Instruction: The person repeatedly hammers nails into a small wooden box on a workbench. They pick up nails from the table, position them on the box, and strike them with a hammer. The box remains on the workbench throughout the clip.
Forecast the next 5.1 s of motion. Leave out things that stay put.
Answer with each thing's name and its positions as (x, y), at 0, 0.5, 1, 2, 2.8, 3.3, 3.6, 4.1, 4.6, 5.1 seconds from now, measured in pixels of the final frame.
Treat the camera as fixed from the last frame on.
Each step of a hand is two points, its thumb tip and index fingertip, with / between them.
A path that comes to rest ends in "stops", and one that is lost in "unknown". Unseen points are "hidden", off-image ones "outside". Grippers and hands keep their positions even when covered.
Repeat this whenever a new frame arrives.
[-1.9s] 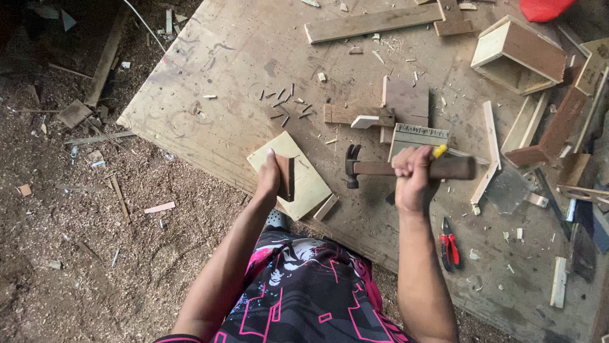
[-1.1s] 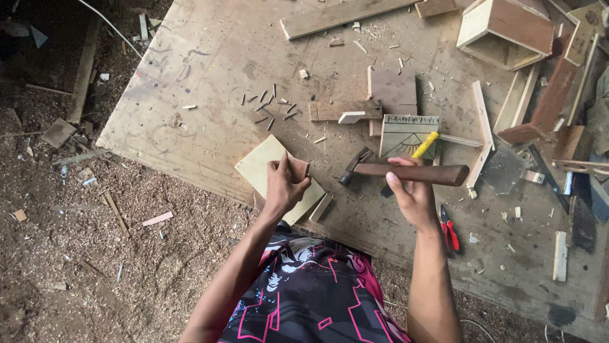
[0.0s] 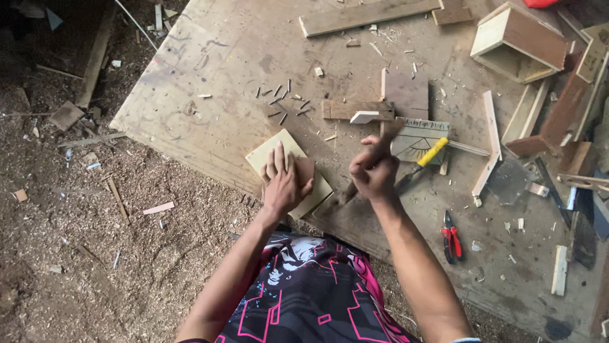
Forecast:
claw hammer with wooden handle: (366, 167) (321, 124) (264, 96) (317, 144) (388, 152) (394, 153) (389, 165) (392, 171) (399, 173) (453, 186)
small reddish-brown wood block: (304, 171) (303, 174) hidden hidden (303, 179) (302, 183) (297, 178) (299, 179) (311, 182) (385, 180)
flat pale wooden box: (287, 174) (287, 174) (287, 174) (287, 174) (295, 173) (293, 181) (288, 177) (289, 180) (293, 178) (302, 178)
left hand: (312, 184)/(287, 152) (292, 165)/(277, 138) (286, 160)/(274, 137) (285, 160)/(273, 137) (287, 162)/(276, 133) (288, 166)/(278, 137) (283, 163)/(276, 135) (286, 163)/(275, 138) (320, 194)/(314, 163) (355, 162)/(353, 157)
right hand: (350, 167)/(355, 165) (305, 105)/(317, 107) (244, 83)/(256, 83) (308, 144)/(308, 156) (416, 141)/(408, 153) (431, 134)/(418, 153) (431, 165)/(420, 177) (430, 165)/(421, 175) (438, 170)/(427, 179) (492, 187)/(477, 195)

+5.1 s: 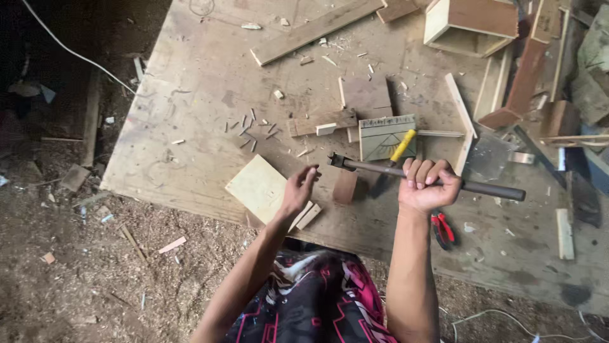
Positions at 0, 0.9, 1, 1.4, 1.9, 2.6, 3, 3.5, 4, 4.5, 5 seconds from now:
claw hammer with wooden handle: (407, 175) (387, 178) (389, 181) (382, 200) (367, 212) (320, 190) (318, 187) (315, 186) (306, 182) stops
small metal nail: hidden hidden hidden (272, 179) (282, 186) (261, 173) (260, 174) (254, 165) stops
left hand: (316, 167)/(318, 161) (292, 182)/(290, 186) (288, 183)/(284, 185) (279, 176)/(275, 176) (292, 188)/(292, 183) (262, 181)/(260, 176) (260, 180)/(260, 178) (264, 180)/(246, 166) (260, 177)/(245, 164) stops
right hand: (445, 169)/(433, 180) (429, 167)/(406, 174) (409, 183)/(399, 180) (389, 208)/(379, 193) (369, 216)/(368, 194) (324, 201)/(322, 177) (322, 198)/(322, 178) (320, 196)/(319, 177) (311, 189)/(309, 170) (303, 189)/(300, 167) (305, 188)/(302, 166)

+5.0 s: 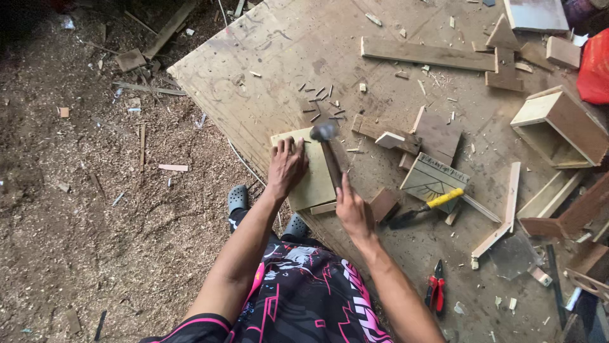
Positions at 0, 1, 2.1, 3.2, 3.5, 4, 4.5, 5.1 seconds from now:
claw hammer with wooden handle: (340, 183) (347, 188) (382, 230) (373, 216) (351, 203) (340, 191) stops
small metal nail: (306, 142) (305, 141) hidden (313, 156) (308, 155) stops
left hand: (304, 155)/(299, 138) (302, 145)/(299, 137) (331, 139)/(331, 139) (313, 161)/(313, 157) (306, 161)/(305, 155) (301, 159)/(300, 152) stops
right hand: (339, 190)/(347, 170) (344, 197)/(353, 181) (377, 238)/(388, 224) (370, 230)/(379, 217) (350, 211)/(358, 195) (337, 199)/(343, 180) stops

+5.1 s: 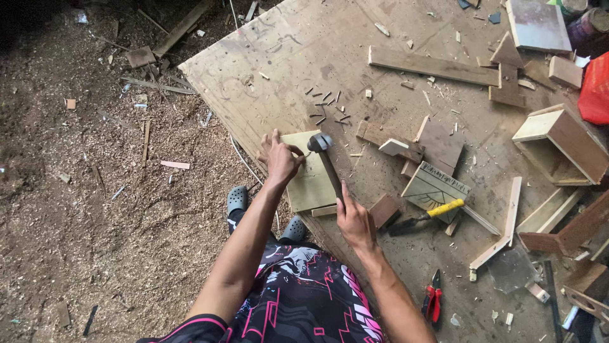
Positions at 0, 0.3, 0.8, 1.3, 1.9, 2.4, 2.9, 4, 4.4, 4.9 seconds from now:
claw hammer with wooden handle: (338, 189) (340, 188) (340, 189) (338, 188) (336, 192) (337, 191) (340, 191) (349, 201) (349, 204) (357, 206)
small metal nail: (307, 155) (308, 155) (305, 153) (305, 153) (304, 155) (305, 153) (306, 150) (306, 147) (316, 157) (326, 158)
left hand: (304, 162)/(302, 154) (303, 161)/(302, 153) (303, 159)/(301, 153) (302, 160)/(301, 155) (303, 161)/(301, 155) (305, 160)/(303, 159) (305, 158)/(302, 155) (303, 146)/(300, 143) (306, 140)/(305, 140) (320, 162)/(321, 159)
right hand: (338, 200)/(344, 180) (338, 197)/(345, 176) (339, 198)/(344, 178) (340, 199)/(344, 179) (336, 203)/(342, 182) (337, 201)/(344, 180) (338, 203)/(346, 181) (349, 212)/(357, 195) (349, 214)/(357, 198) (355, 214)/(363, 200)

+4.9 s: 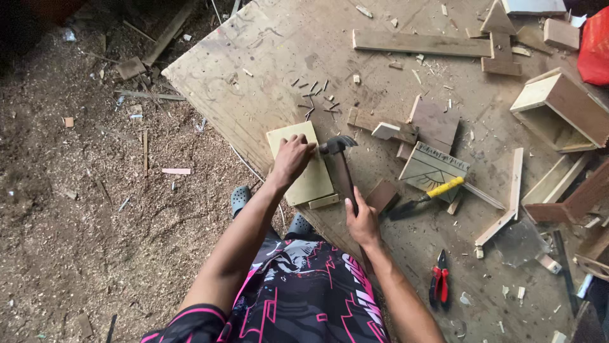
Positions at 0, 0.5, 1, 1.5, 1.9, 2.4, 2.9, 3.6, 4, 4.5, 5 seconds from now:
claw hammer with wooden handle: (349, 192) (352, 195) (350, 196) (349, 196) (342, 191) (347, 194) (348, 192) (323, 175) (321, 173) (318, 173) (320, 168)
small metal nail: (315, 148) (309, 142) (309, 143) (293, 141) (289, 146) hidden hidden (290, 138) stops
left hand: (309, 152)/(311, 149) (290, 142)/(287, 142) (302, 147)/(304, 140) (293, 138)/(293, 136) (285, 146)/(282, 144) (291, 148)/(292, 147) (292, 138)/(293, 134) (289, 142)/(287, 138) (287, 141)/(286, 138) (285, 140)/(284, 136) (283, 146)/(283, 137)
right hand: (347, 200)/(355, 186) (347, 205)/(356, 190) (347, 204)/(356, 190) (346, 202)/(355, 188) (339, 196)/(348, 182) (345, 202)/(354, 188) (346, 199)/(355, 185) (322, 184)/(328, 164) (321, 181)/(327, 160) (319, 181)/(324, 160) (320, 176)/(326, 156)

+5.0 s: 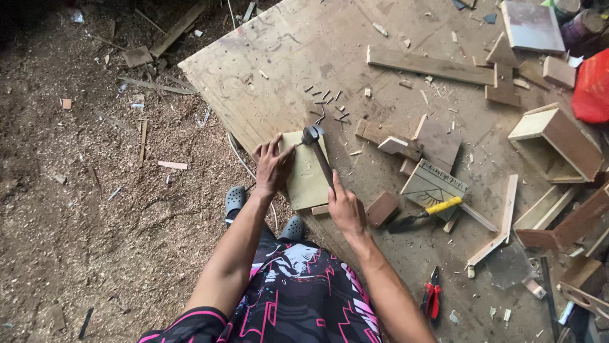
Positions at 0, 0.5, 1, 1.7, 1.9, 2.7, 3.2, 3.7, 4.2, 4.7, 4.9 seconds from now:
claw hammer with wooden handle: (329, 181) (330, 181) (327, 184) (327, 183) (332, 180) (330, 182) (332, 186) (344, 218) (338, 214) (348, 204) (350, 209)
left hand: (293, 155)/(295, 147) (294, 158)/(296, 148) (295, 157)/(296, 149) (293, 159)/(298, 150) (293, 159)/(299, 150) (293, 160)/(299, 151) (294, 160)/(299, 151) (291, 154)/(293, 150) (290, 119)/(290, 112) (274, 141)/(275, 139) (276, 144)/(277, 145)
right hand: (329, 189)/(336, 170) (329, 190)/(336, 168) (328, 197)/(334, 177) (330, 192)/(338, 170) (330, 190)/(339, 167) (329, 192)/(337, 169) (334, 197)/(341, 177) (338, 228)/(351, 217) (335, 218)/(351, 212) (340, 212)/(358, 212) (304, 189)/(320, 183)

